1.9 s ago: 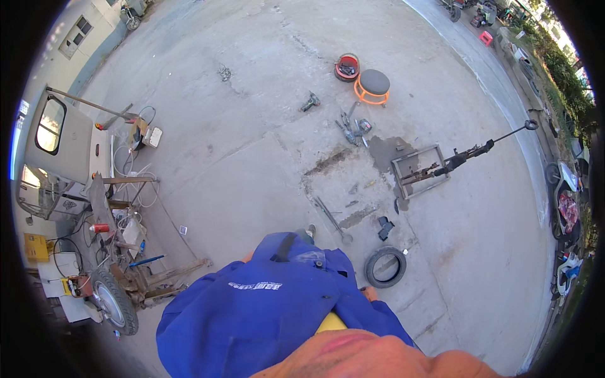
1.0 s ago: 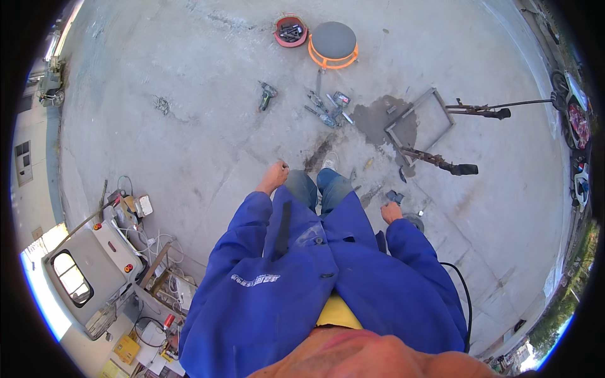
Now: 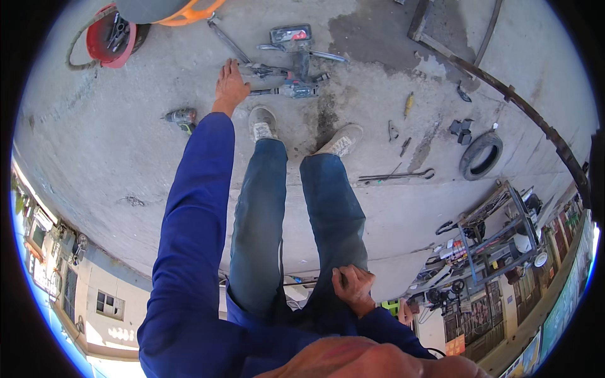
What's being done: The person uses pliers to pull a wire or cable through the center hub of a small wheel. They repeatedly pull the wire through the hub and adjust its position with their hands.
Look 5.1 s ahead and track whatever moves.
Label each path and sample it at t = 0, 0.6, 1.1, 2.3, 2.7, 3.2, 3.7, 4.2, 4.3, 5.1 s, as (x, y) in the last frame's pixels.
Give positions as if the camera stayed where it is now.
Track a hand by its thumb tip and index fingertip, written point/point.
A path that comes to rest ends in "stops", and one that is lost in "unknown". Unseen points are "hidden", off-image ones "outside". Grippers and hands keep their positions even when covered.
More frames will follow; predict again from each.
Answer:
metal locking pliers: (263, 71) (262, 143) (382, 322) outside outside (313, 365) (330, 364) (344, 366) stops
left hand: (243, 84)/(231, 62) (240, 139)/(228, 141) (354, 300)/(344, 283) (342, 331)/(346, 326) (344, 336)/(345, 331) (342, 349)/(343, 346) (352, 352)/(357, 350) (359, 353)/(360, 352) (358, 352)/(359, 352) (356, 353)/(353, 356)
right hand: (334, 269)/(341, 272) (320, 252)/(324, 256) (373, 293)/(347, 271) outside outside (309, 351)/(307, 346) (330, 355)/(329, 349) (343, 358)/(343, 352) stops

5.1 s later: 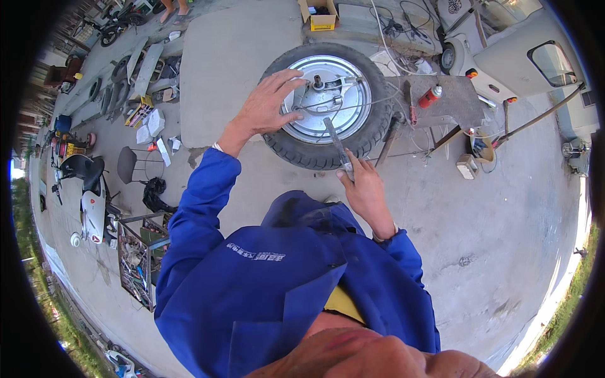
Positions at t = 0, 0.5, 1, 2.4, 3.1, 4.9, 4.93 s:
metal locking pliers: (342, 154) (330, 161) (317, 158) (350, 143) (349, 139) (369, 124) (369, 124)
left hand: (298, 118)/(304, 83) (292, 117)/(307, 82) (313, 118)/(326, 91) (315, 122)/(329, 94) (321, 117)/(332, 86) (336, 115)/(336, 86) (337, 116)/(336, 86)
right hand: (340, 173)/(347, 152) (327, 181)/(328, 175) (304, 175)/(304, 173) (338, 164)/(353, 151) (338, 154)/(343, 158) (366, 150)/(374, 148) (367, 150)/(374, 148)

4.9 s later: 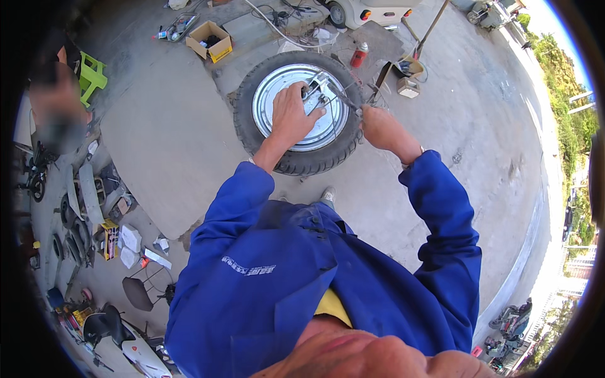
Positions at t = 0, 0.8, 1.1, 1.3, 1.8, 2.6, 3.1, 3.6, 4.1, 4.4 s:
metal locking pliers: (350, 103) (351, 99) (357, 101) (354, 98) (357, 98) (342, 103) (353, 104) (356, 101) (356, 116) (356, 111)
thin steel cable: (330, 102) (317, 106) (320, 104) (317, 103) (316, 104) (312, 106) (320, 102) (324, 98) stops
left hand: (322, 112)/(306, 89) (323, 107)/(307, 87) (326, 107)/(310, 86) (326, 108)/(309, 85) (325, 107)/(310, 85) (325, 106)/(307, 84) (318, 95)/(309, 89) (312, 90)/(305, 93) stops
right hand: (362, 122)/(365, 118) (364, 109)/(371, 107) (372, 107)/(375, 107) (373, 103)/(373, 104) (364, 106)/(369, 104) (347, 122)/(348, 114) (366, 120)/(365, 113) (375, 109)/(363, 103) (367, 129)/(368, 127) (372, 126)/(369, 123)

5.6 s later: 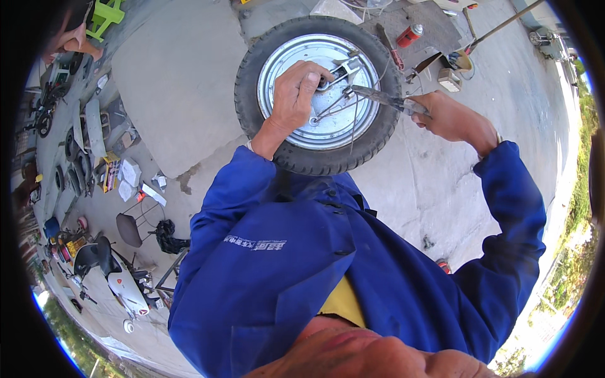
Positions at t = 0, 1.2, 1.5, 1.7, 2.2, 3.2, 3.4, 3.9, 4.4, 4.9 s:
metal locking pliers: (393, 101) (385, 96) (386, 96) (387, 97) (383, 99) (384, 103) (392, 112) (389, 128) (393, 125) (382, 138)
thin steel cable: (356, 102) (352, 107) (350, 109) (347, 110) (340, 100) (352, 85) (352, 92) (354, 98) stops
left hand: (317, 71)/(328, 80) (344, 145)/(342, 138) (333, 139)/(331, 136) (328, 130)/(324, 128) (317, 103)/(316, 101) (347, 62)/(346, 64) (342, 60)/(343, 62) (353, 79)/(349, 79) (351, 83)/(351, 80) (358, 78)/(354, 78)
right hand: (417, 119)/(411, 108) (407, 110)/(405, 102) (409, 111)/(409, 106) (410, 112)/(411, 108) (404, 114)/(401, 105) (395, 126)/(397, 125) (402, 130)/(400, 128) (403, 146)/(394, 139) (405, 135)/(400, 135) (386, 157)/(378, 155)

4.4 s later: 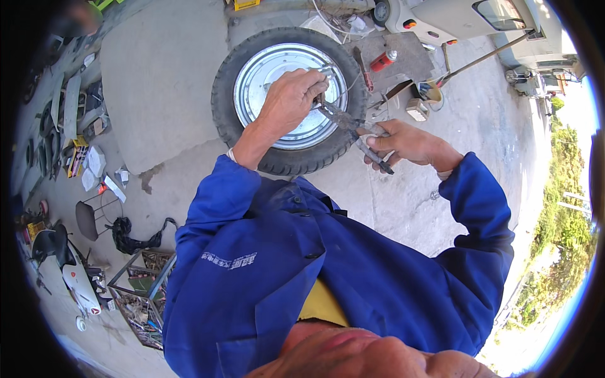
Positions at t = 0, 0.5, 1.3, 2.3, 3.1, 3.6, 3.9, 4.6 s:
metal locking pliers: (355, 130) (344, 141) (328, 126) (328, 116) (327, 117) (333, 126) (333, 128) (336, 121)
left hand: (321, 87)/(322, 85) (328, 83)/(325, 84) (374, 122)/(369, 100) (372, 151)/(358, 140) (363, 155)/(354, 147) (352, 164)/(355, 150) (357, 161)/(356, 149) (372, 148)/(367, 141)
right hand: (366, 139)/(361, 141) (347, 158)/(339, 158) (325, 163)/(323, 159) (332, 159)/(329, 157) (333, 161)/(330, 160) (341, 166)/(333, 165) (341, 171)/(344, 155) (370, 161)/(377, 147)

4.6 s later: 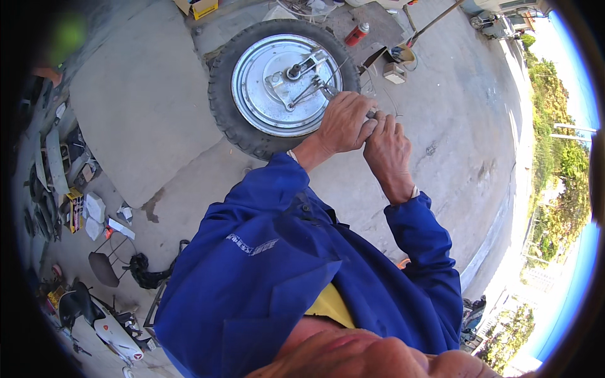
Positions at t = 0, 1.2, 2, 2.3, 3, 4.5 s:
metal locking pliers: (337, 99) (356, 99) (357, 91) (347, 100) (348, 100) (342, 104)
left hand: (379, 116)/(373, 111) (242, 166)/(220, 145) (226, 319)/(227, 324) (247, 311)/(244, 312) (229, 294)/(229, 294) (310, 76)/(317, 58)
right hand: (376, 129)/(379, 115) (376, 123)/(378, 108) (377, 112)/(380, 98) (369, 124)/(374, 111) (367, 122)/(374, 113) (362, 120)/(366, 112)

